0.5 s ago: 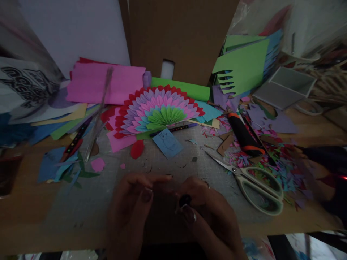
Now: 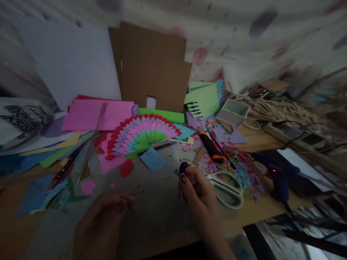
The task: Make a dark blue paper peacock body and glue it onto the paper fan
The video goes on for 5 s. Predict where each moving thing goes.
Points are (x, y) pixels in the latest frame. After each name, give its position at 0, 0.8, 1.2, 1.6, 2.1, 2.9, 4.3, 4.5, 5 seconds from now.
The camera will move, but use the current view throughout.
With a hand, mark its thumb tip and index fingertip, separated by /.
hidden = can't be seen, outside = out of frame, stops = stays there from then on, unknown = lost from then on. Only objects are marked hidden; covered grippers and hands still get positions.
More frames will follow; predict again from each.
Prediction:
dark blue paper peacock body: (183, 169) (180, 176) (184, 181) (184, 182) (180, 185) (173, 188) (159, 197) stops
left hand: (122, 204)/(117, 203) (138, 183)/(137, 194) (147, 182)/(150, 183) (140, 187)/(137, 204) (133, 189)/(126, 184) (130, 190)/(131, 231) (153, 183)/(155, 190) (154, 183)/(155, 190) (152, 186)/(156, 191)
right hand: (182, 173)/(180, 179) (178, 188)/(173, 193) (176, 190)/(173, 196) (175, 190)/(175, 196) (175, 191)/(174, 198) (169, 200)/(166, 195) (156, 200)/(156, 219) (154, 200)/(155, 220) (154, 199)/(153, 220)

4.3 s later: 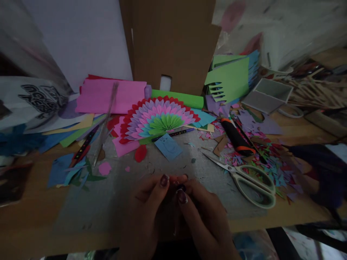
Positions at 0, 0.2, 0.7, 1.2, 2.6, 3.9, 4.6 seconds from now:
left hand: (174, 174)/(174, 181) (175, 174)/(174, 180) (171, 176)/(174, 181) (175, 174)/(174, 181) (174, 171)/(175, 177) (174, 176)/(177, 178) (167, 170)/(172, 172)
right hand: (177, 192)/(176, 211) (174, 192)/(175, 212) (174, 191)/(173, 213) (174, 193)/(177, 217) (176, 193)/(168, 198) (176, 194)/(167, 200) (173, 196)/(163, 195)

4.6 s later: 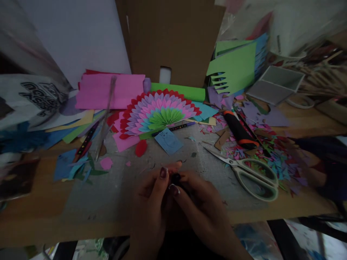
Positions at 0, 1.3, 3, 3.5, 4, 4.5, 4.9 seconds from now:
dark blue paper peacock body: (174, 179) (173, 184) (135, 177) (136, 167) (150, 163) (153, 158) (153, 157)
blue hot glue gun: (328, 154) (328, 154) (328, 154) outside (328, 202) (289, 192) (275, 185)
left hand: (165, 164)/(172, 166) (170, 179)/(170, 178) (142, 172)/(136, 167) (133, 173)/(132, 176) (157, 168)/(160, 167) (158, 164)/(161, 164) (157, 164)/(159, 165)
right hand: (172, 190)/(162, 189) (170, 198)/(161, 188) unknown

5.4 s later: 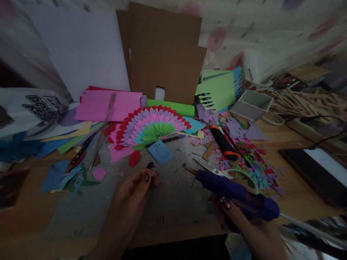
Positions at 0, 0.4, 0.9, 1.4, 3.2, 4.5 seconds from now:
dark blue paper peacock body: (150, 167) (155, 168) (161, 168) (155, 179) (148, 197) (133, 186)
blue hot glue gun: (237, 195) (231, 194) (220, 210) (225, 203) (207, 183) (207, 183)
left hand: (157, 175)/(154, 178) (160, 175)/(157, 176) (165, 173)/(167, 178) (161, 172)/(158, 169) (161, 206)/(162, 203) (118, 192)/(135, 168)
right hand: (218, 193)/(221, 204) (211, 193)/(215, 200) (213, 216)/(203, 210) (211, 199)/(205, 208) (176, 217)/(168, 203) (153, 190)/(148, 189)

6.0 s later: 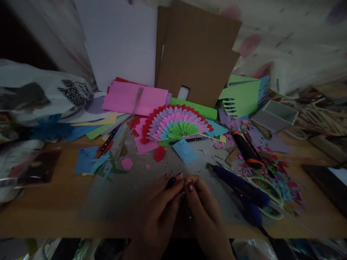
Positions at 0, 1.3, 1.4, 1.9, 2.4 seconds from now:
dark blue paper peacock body: (171, 183) (174, 166) (175, 166) (172, 173) (181, 176)
blue hot glue gun: (241, 188) (241, 188) (245, 188) (267, 193) (258, 196)
left hand: (176, 196)/(185, 184) (179, 170)/(177, 172) (179, 171)/(177, 173) (180, 181)/(183, 178) (190, 183)/(190, 182)
right hand: (187, 182)/(179, 192) (239, 205)/(254, 200) (236, 202)/(249, 195) (242, 193)/(243, 198) (230, 193)/(235, 201)

